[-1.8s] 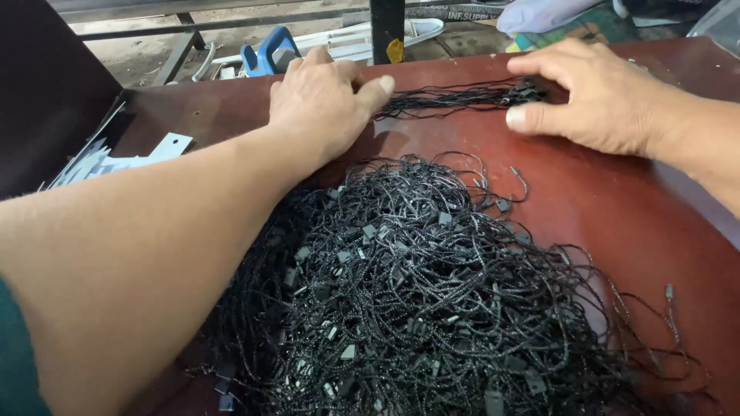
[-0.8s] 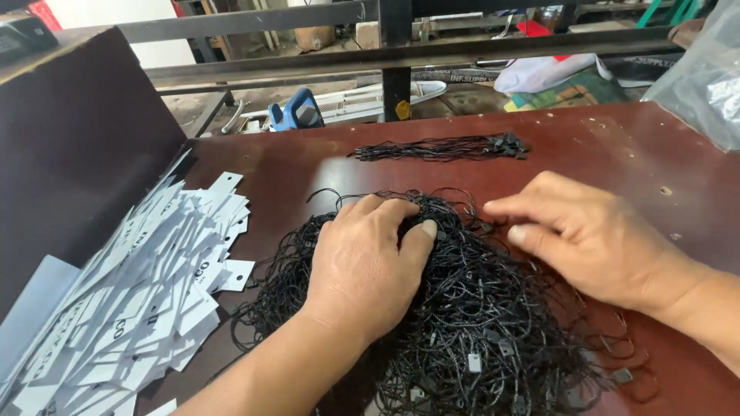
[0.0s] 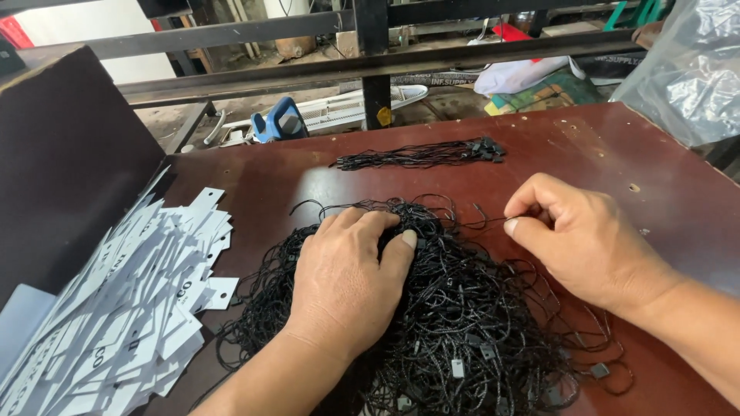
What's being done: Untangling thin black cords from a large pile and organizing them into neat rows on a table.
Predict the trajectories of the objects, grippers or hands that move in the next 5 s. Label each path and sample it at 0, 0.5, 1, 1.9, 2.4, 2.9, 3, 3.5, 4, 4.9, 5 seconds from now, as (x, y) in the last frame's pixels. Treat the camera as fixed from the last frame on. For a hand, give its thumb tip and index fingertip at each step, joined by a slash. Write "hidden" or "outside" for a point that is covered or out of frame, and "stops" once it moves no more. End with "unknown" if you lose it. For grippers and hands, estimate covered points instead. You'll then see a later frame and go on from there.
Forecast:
thin black cord: (491, 221) (488, 197) (482, 161) (492, 128) (449, 195) (466, 172) (424, 196) (424, 172) (419, 135) hidden hidden
left hand: (409, 235)/(396, 225) (436, 201)/(371, 140) (423, 203)/(426, 218) (444, 151)/(441, 174) (393, 165)/(394, 191) (361, 148)/(364, 156) (375, 159)/(374, 170) (333, 159)/(331, 170) (346, 146)/(350, 149) (366, 157)/(363, 157) (369, 159)/(360, 153)
right hand: (518, 225)/(516, 227) (537, 178)/(515, 180) (579, 92)/(579, 97) (619, 54)/(617, 55) (521, 206)/(515, 217) (534, 192)/(530, 198) (534, 192)/(529, 196) (520, 181)/(516, 179) (489, 126)/(488, 129) (472, 156)/(466, 141) (473, 158)/(466, 141)

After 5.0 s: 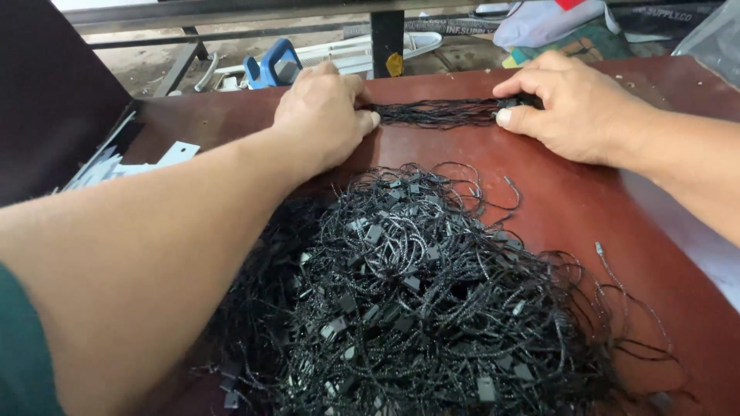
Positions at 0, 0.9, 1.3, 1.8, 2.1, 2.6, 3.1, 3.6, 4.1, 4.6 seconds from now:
thin black cord: hidden hidden hidden hidden hidden hidden (422, 196) (472, 102) (500, 143) (490, 84)
left hand: (376, 113)/(365, 105) (434, 233)/(412, 215) (434, 234)/(410, 217) (431, 228)/(413, 214) (363, 187)/(374, 169) (393, 194)/(389, 202) (415, 141)/(415, 153) (423, 175)/(397, 215) (365, 173)/(371, 191) (348, 84)/(370, 94)
right hand: (504, 118)/(497, 96) (583, 243)/(558, 203) (599, 234)/(576, 190) (610, 238)/(586, 208) (536, 257)/(518, 247) (565, 219)/(553, 215) (425, 163)/(433, 176) (549, 15)/(558, 19) (616, 48)/(589, 67) (594, 72)/(590, 79)

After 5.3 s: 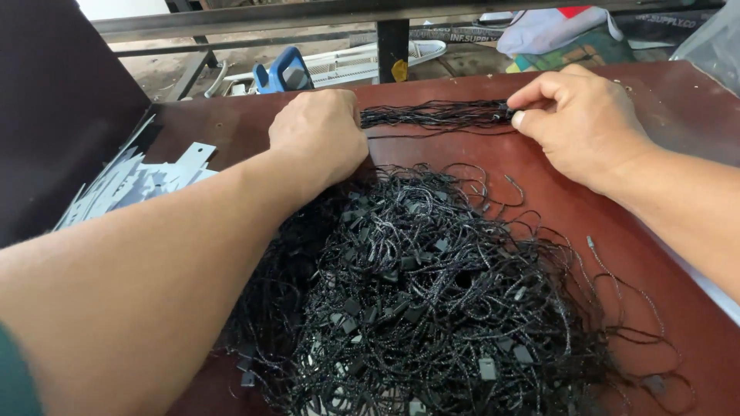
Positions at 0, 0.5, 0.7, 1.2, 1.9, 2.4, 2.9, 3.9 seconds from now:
thin black cord: hidden hidden hidden (452, 178) (501, 148) (533, 130) outside (476, 142)
left hand: (338, 132)/(351, 138) (358, 199)/(365, 197) (357, 197)/(365, 207) (355, 195)/(363, 213) (478, 217)/(454, 204) (437, 240)/(428, 242) (434, 134)/(438, 172) (390, 156)/(360, 125)
right hand: (521, 117)/(512, 111) (521, 171)/(504, 157) (442, 188)/(425, 185) (469, 155)/(473, 170) (518, 72)/(495, 62) outside unknown

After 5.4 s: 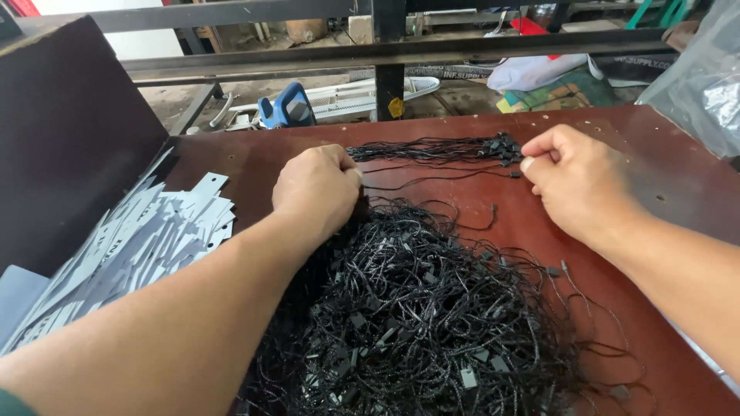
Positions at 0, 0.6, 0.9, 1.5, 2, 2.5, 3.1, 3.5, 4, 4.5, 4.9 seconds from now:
thin black cord: hidden hidden hidden hidden hidden hidden (496, 236) (494, 227) (500, 236) (501, 203) (540, 127)
left hand: (348, 174)/(356, 179) (366, 183)/(354, 185) (364, 165)/(348, 171) (422, 236)/(406, 227) (422, 258)/(413, 248) (416, 261)/(408, 246) (417, 260)/(407, 244) (421, 261)/(409, 242) (433, 237)/(420, 233) (484, 210)/(450, 149) (451, 185)/(451, 209)
right hand: (532, 162)/(524, 160) (521, 178)/(522, 181) (515, 158)/(525, 172) (573, 281)/(549, 266) (583, 265)/(562, 257) (493, 247)/(500, 257) (531, 238)/(509, 230) (533, 219)/(542, 227) (555, 205)/(549, 221) (514, 187)/(514, 195) (617, 69)/(607, 83)

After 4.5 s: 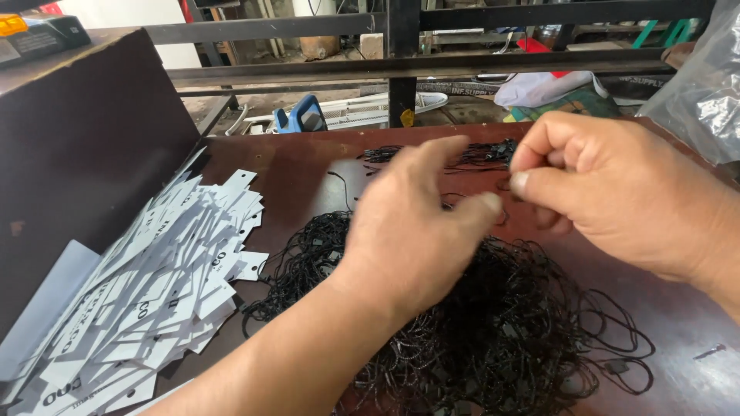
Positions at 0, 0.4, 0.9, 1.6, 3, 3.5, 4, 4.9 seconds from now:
thin black cord: (504, 191) (538, 124) (456, 172) (442, 164) (444, 166) hidden hidden hidden
thin black cord: hidden hidden hidden hidden (483, 227) (487, 177) (482, 205) (523, 169)
left hand: (489, 192)/(460, 144) (461, 172)/(461, 192) (356, 167)/(360, 188) (351, 164)/(363, 169) (385, 214)/(391, 230) (444, 169)/(393, 158) (408, 184)/(414, 208) (399, 37)/(362, 58)
right hand: (516, 178)/(515, 185) (604, 77)/(596, 90) (554, 178)/(545, 173) (520, 166)/(514, 173) (496, 218)/(496, 228) (502, 132)/(496, 115) (543, 181)/(548, 193) (606, 57)/(583, 49)

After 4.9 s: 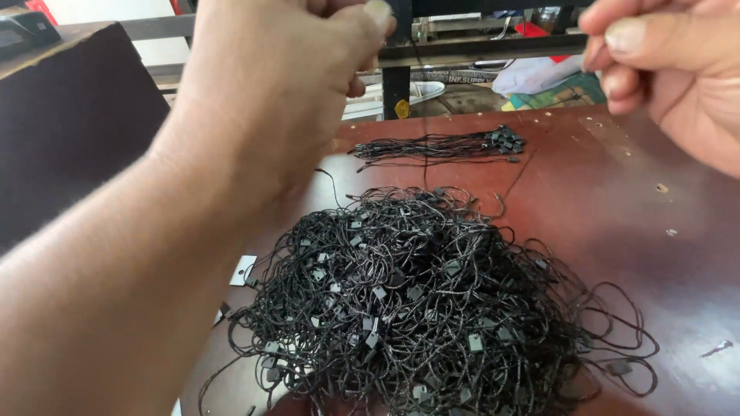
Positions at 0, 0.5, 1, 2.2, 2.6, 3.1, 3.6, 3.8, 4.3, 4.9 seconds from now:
thin black cord: (526, 162) (518, 154) (513, 149) (463, 110) (440, 164) (439, 161) (399, 145) (418, 141) (449, 123) (440, 159)
left hand: (387, 19)/(344, 44) (378, 140)/(385, 163) (479, 133)/(487, 87) (411, 154)/(413, 165) (347, 167)/(352, 180) (343, 159)/(347, 166) (393, 103)/(415, 20) (421, 121)/(406, 49) (385, 137)/(392, 152) (358, 163)/(360, 176)

